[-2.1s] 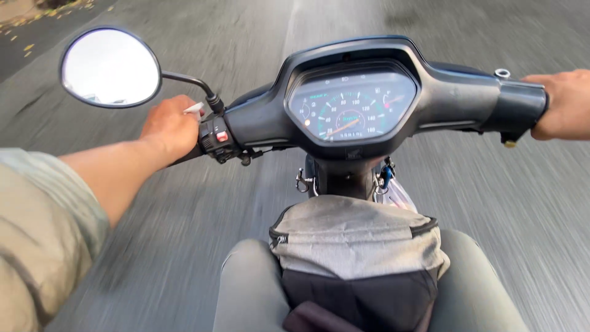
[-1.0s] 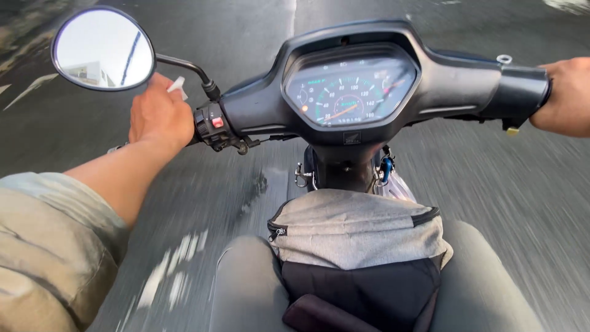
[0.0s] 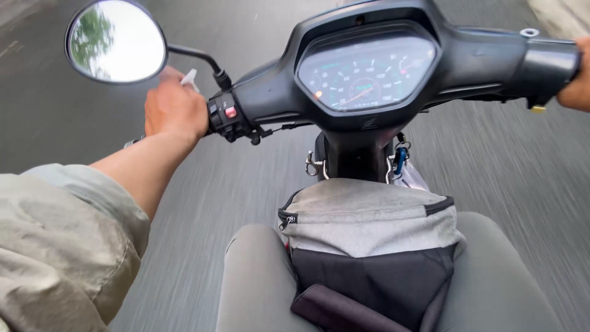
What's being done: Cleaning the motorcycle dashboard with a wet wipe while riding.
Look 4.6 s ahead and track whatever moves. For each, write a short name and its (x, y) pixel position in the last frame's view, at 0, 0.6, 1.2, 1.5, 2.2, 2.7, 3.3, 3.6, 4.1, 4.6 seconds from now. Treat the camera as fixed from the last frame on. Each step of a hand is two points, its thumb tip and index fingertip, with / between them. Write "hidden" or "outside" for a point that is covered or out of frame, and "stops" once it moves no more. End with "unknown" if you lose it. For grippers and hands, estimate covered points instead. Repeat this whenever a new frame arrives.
white wet wipe: (190, 79) (190, 82) (201, 88) (198, 87) (195, 89) (192, 92) (193, 86) (194, 90) (198, 89) (197, 84)
black motorcycle: (367, 126) (369, 130) (366, 129) (365, 127) (361, 131) (358, 136) (361, 131) (361, 133) (363, 131) (362, 127)
left hand: (184, 87)/(180, 87) (187, 87)/(183, 87) (197, 92)/(192, 91) (195, 89)/(189, 89) (192, 95)/(188, 93) (190, 93)/(186, 93) (189, 90)/(186, 89) (190, 92)/(187, 90) (193, 94)/(189, 87) (195, 93)/(188, 88)

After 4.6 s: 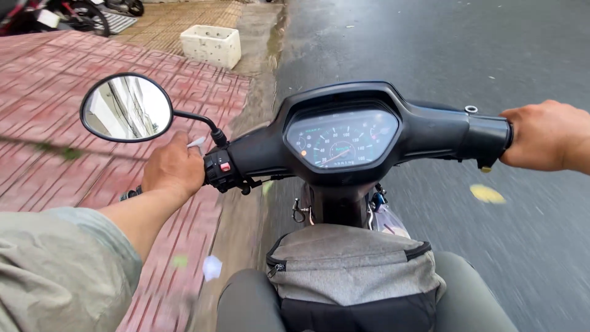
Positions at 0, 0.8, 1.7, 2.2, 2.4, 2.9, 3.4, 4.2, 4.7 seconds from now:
white wet wipe: (197, 144) (197, 142) (220, 147) (209, 142) (204, 142) (194, 147) (192, 162) (290, 202) (379, 238)
black motorcycle: (343, 182) (346, 180) (365, 186) (353, 182) (348, 182) (339, 183) (324, 176) (299, 154) (299, 154)
left hand: (196, 152)/(189, 147) (196, 148)/(192, 146) (219, 150)/(216, 149) (207, 146)/(203, 143) (202, 147)/(198, 146) (194, 152)/(189, 151) (191, 165)/(187, 163) (325, 188)/(331, 199) (380, 240)/(386, 213)
right hand: (503, 158)/(503, 142) (507, 160)/(504, 144) (546, 159)/(547, 139) (519, 153)/(516, 130) (509, 157)/(508, 132) (510, 158)/(501, 137) (496, 125)/(489, 106) (409, 158)/(405, 159) (385, 172)/(388, 188)

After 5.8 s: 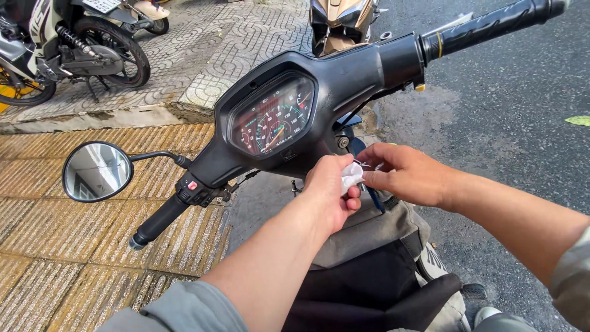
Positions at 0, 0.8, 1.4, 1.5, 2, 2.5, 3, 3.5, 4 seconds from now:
white wet wipe: (351, 176) (361, 141) (388, 93) (392, 82) (424, 56) (459, 177) (344, 185) (388, 135) (434, 173)
bunch of keys with blue fob: (369, 187) (346, 169) (365, 199) (372, 211) (458, 259) (428, 258) (399, 258) (373, 257) (393, 243)
left hand: (348, 157)/(356, 168) (339, 151)/(351, 154) (344, 144)/(350, 156) (357, 147)/(362, 163) (508, 208)/(504, 224) outside/(564, 265) (505, 300)/(497, 298) (420, 190)/(416, 209) (430, 166)/(432, 187)
right hand: (363, 177)/(357, 166) (354, 139)/(364, 145) (380, 92)/(391, 91) (392, 81)/(403, 86) (433, 70)/(444, 68) (455, 201)/(454, 177) (346, 208)/(351, 191) (393, 142)/(400, 135) (437, 187)/(438, 179)

